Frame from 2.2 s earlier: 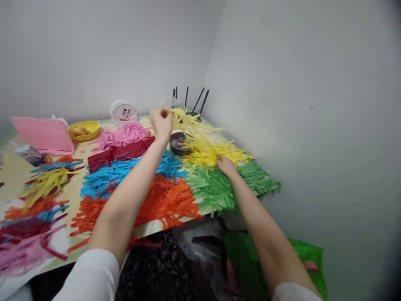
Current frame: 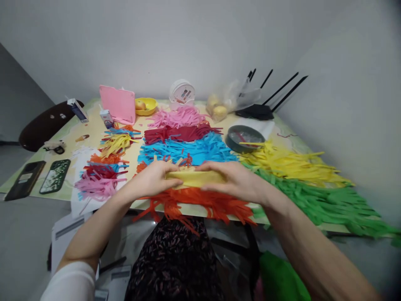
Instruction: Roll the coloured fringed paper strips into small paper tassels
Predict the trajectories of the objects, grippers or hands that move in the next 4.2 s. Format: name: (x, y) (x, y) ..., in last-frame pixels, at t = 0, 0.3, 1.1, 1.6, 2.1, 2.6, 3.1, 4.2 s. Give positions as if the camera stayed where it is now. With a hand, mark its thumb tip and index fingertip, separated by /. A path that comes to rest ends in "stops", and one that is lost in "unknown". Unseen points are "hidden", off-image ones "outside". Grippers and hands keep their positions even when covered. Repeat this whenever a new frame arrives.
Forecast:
yellow fringed paper strip: (194, 178) (192, 173) (191, 172) (193, 173) (190, 174) (191, 174) (183, 173) (188, 143)
left hand: (182, 182)/(176, 185) (177, 172)/(180, 174) (178, 174)/(173, 171) (177, 172)/(180, 175) (181, 175)/(180, 175) (176, 176)/(183, 176) (177, 174)/(180, 175) (176, 134)/(178, 135)
right hand: (204, 186)/(197, 172) (204, 172)/(203, 175) (206, 171)/(202, 164) (208, 172)/(204, 173) (204, 174)/(202, 174) (205, 174)/(200, 177) (199, 182)/(187, 177) (205, 132)/(202, 131)

